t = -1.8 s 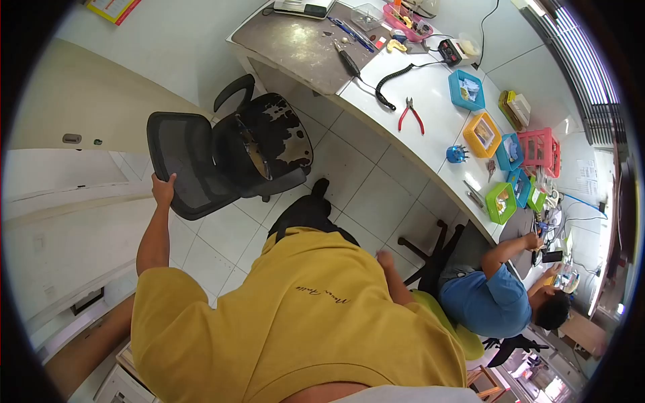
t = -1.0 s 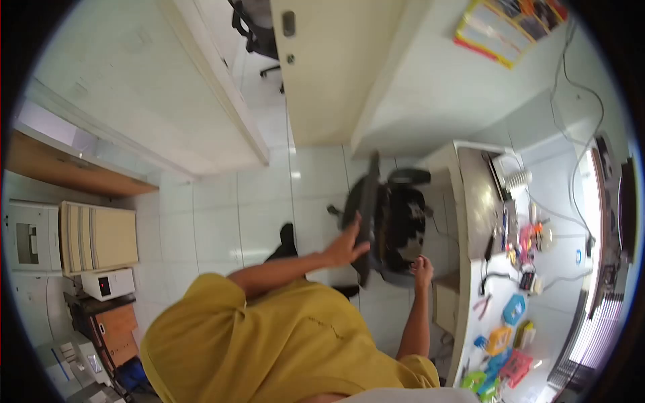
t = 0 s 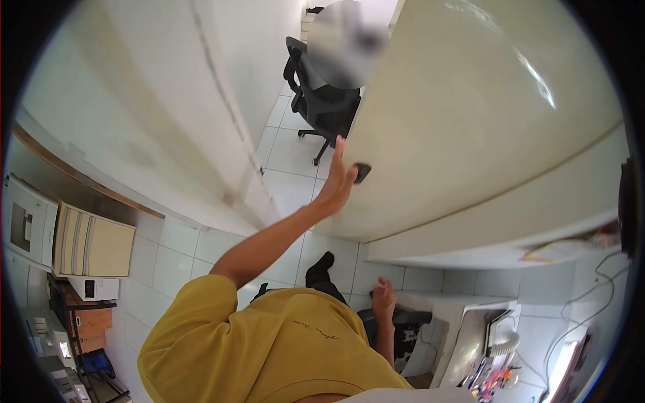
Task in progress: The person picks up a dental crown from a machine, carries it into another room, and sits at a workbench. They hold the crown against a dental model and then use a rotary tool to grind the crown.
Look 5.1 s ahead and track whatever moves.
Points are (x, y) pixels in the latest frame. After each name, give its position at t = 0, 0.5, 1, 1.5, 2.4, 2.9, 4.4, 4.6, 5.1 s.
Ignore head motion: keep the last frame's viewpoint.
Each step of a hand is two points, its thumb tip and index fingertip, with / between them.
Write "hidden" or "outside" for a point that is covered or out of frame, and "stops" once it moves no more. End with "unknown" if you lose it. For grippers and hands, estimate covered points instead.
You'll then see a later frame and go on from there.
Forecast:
cream door: (484, 126) (496, 160) (522, 253) (486, 301) (463, 327) stops
black office chair with intact seat: (328, 96) (328, 96) (328, 96) (328, 96) (346, 99) (349, 104) (346, 103) (347, 104) (355, 98)
left hand: (358, 167)/(338, 138) (377, 156)/(386, 164) (425, 165)/(422, 174) (425, 157)/(421, 165) (372, 131)/(368, 134) (377, 125)/(370, 126) (372, 126)/(365, 126) (373, 125)/(366, 125) (383, 110)/(377, 110)
right hand: (377, 284)/(382, 276) (386, 242)/(388, 239) (383, 235)/(386, 238) (364, 205)/(363, 218) (386, 195)/(381, 203) (422, 196)/(419, 202) (457, 218)/(460, 224) (455, 221)/(459, 227) (475, 159)/(473, 162)

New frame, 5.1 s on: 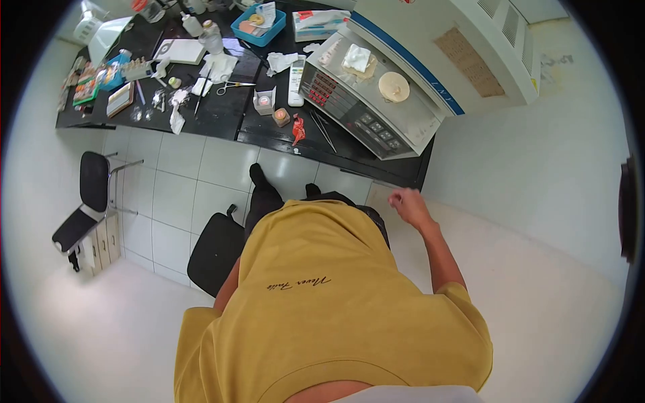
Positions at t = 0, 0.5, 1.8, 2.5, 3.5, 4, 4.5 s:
black office chair with intact seat: (217, 260) hidden (204, 201) (206, 201) hidden hidden hidden
tooth-colored dental crown: (395, 87) (395, 87) (395, 87) (397, 87) (312, 50) (277, 45) (251, 48)
thin white firing pin: hidden hidden hidden hidden hidden (270, 29) (249, 23)
left hand: (246, 248)/(244, 250) (206, 215)/(206, 218) (207, 190)/(208, 189) (210, 190)/(211, 189) (280, 52)/(272, 23) (262, 42)/(260, 26) (224, 32)/(244, 29)
right hand: (394, 195)/(394, 198) (403, 103)/(406, 98) (407, 86)/(412, 84) (396, 80)/(402, 85) (314, 35)/(309, 32) (279, 37)/(282, 30) (252, 15)/(256, 12)

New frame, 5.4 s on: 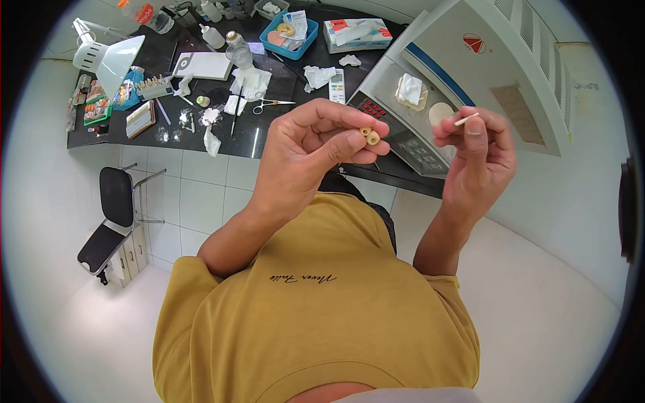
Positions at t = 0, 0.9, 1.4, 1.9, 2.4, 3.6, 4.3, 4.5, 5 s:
tooth-colored dental crown: (370, 136) (360, 132) (371, 122) (370, 126) hidden (99, 203) (83, 191) (84, 192) (94, 195)
thin white firing pin: (467, 119) (451, 126) (445, 124) hidden hidden hidden hidden hidden hidden
pair of tooth shade tabs: hidden hidden hidden hidden hidden (181, 118) (80, 180) (81, 182) (92, 178)
left hand: (357, 129)/(365, 117) (360, 124)/(363, 122) (361, 107)/(378, 116) (360, 112)/(376, 118) (316, 147)/(318, 144) (95, 205)/(98, 196) (80, 195)/(81, 186) (80, 195)/(82, 187) (88, 199)/(93, 187)
right hand: (472, 118)/(464, 109) (456, 127)/(456, 125) (448, 124)/(448, 121) (446, 124)/(448, 122) (416, 124)/(406, 113) (180, 123)/(189, 120) (76, 172)/(77, 167) (76, 174)/(78, 170) (88, 177)/(93, 172)

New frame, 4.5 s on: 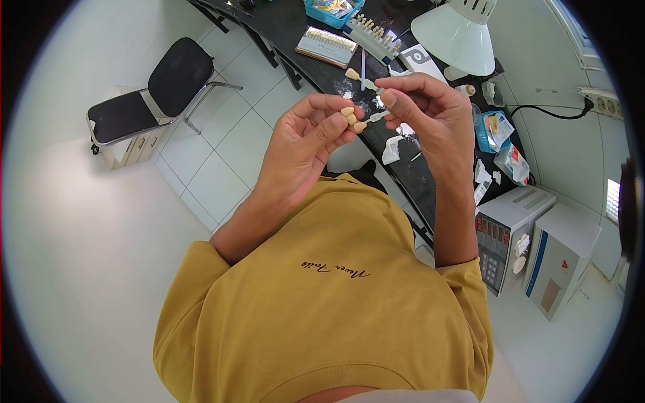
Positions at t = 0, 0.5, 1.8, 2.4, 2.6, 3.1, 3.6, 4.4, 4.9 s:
tooth-colored dental crown: (349, 115) (350, 134) (333, 138) (374, 123) (378, 119) (358, 79) (330, 11) outside outside
pair of tooth shade tabs: (371, 102) (380, 117) (370, 131) (388, 120) (391, 115) (376, 91) (351, 21) (307, 21) (397, 41)
left hand: (340, 112)/(345, 101) (332, 127)/(351, 118) (324, 132)/(338, 126) (367, 119)/(375, 113) (373, 116)/(380, 109) (351, 73)/(360, 72) (321, 1)/(336, 10) outside outside
right hand: (387, 89)/(381, 79) (390, 115)/(387, 110) (375, 132)/(376, 125) (398, 113)/(394, 109) (401, 108)/(396, 105) (386, 88)/(381, 87) (353, 20)/(357, 24) (302, 27)/(310, 24) (397, 38)/(399, 39)

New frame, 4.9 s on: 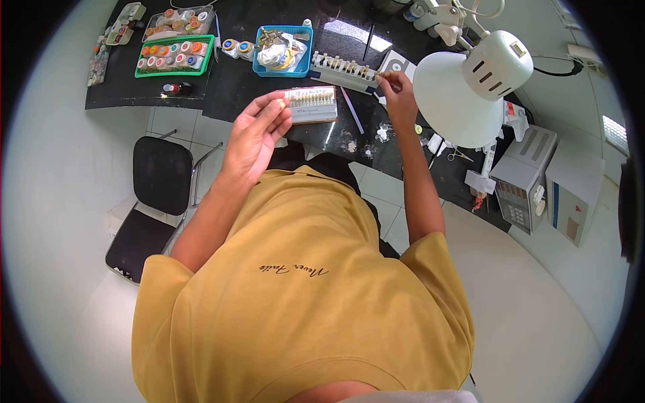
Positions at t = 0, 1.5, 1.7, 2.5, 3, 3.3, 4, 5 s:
tooth-colored dental crown: (283, 103) (282, 119) (287, 117) (313, 106) (319, 120) (353, 128) hidden (534, 185)
yellow dental arch model: hidden hidden hidden hidden hidden hidden (499, 102) (517, 135)
left hand: (274, 102)/(280, 92) (283, 119)/(279, 111) (285, 115)/(282, 106) (312, 111)/(307, 79) (322, 128)/(310, 81) (352, 134)/(345, 90) (454, 187)/(455, 182) (535, 183)/(535, 174)
right hand: (380, 75)/(381, 73) (389, 79)/(395, 70) (383, 82)/(390, 62) (368, 86)/(374, 67) (367, 100)/(379, 81) (370, 148)/(376, 135) (507, 123)/(506, 121) (518, 138)/(515, 131)

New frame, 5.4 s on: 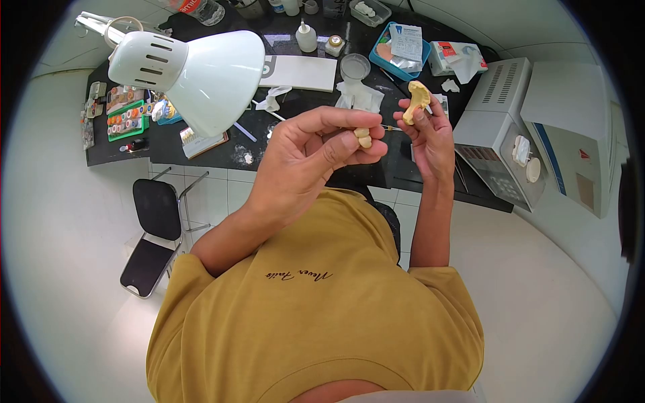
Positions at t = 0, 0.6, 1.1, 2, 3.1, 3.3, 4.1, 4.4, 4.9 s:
tooth-colored dental crown: (363, 137) (366, 151) (343, 168) (329, 179) (381, 180) (379, 182) (357, 162) (350, 159) (355, 163)
yellow dental arch model: (417, 101) (443, 138) (422, 139) (384, 154) (422, 164) (422, 165) (415, 153) (416, 158) (411, 167)
left hand: (352, 134)/(371, 113) (353, 149)/(371, 129) (335, 170)/(345, 142) (325, 189)/(325, 162) (374, 184)/(381, 164) (371, 186)/(376, 168) (349, 164)/(368, 143) (336, 162)/(372, 141) (346, 169)/(366, 145)
right hand: (418, 107)/(416, 86) (429, 156)/(437, 93) (384, 171)/(393, 99) (339, 184)/(357, 115) (385, 186)/(414, 130) (383, 184)/(412, 127) (426, 171)/(427, 107) (428, 173)/(436, 122) (417, 191)/(431, 126)

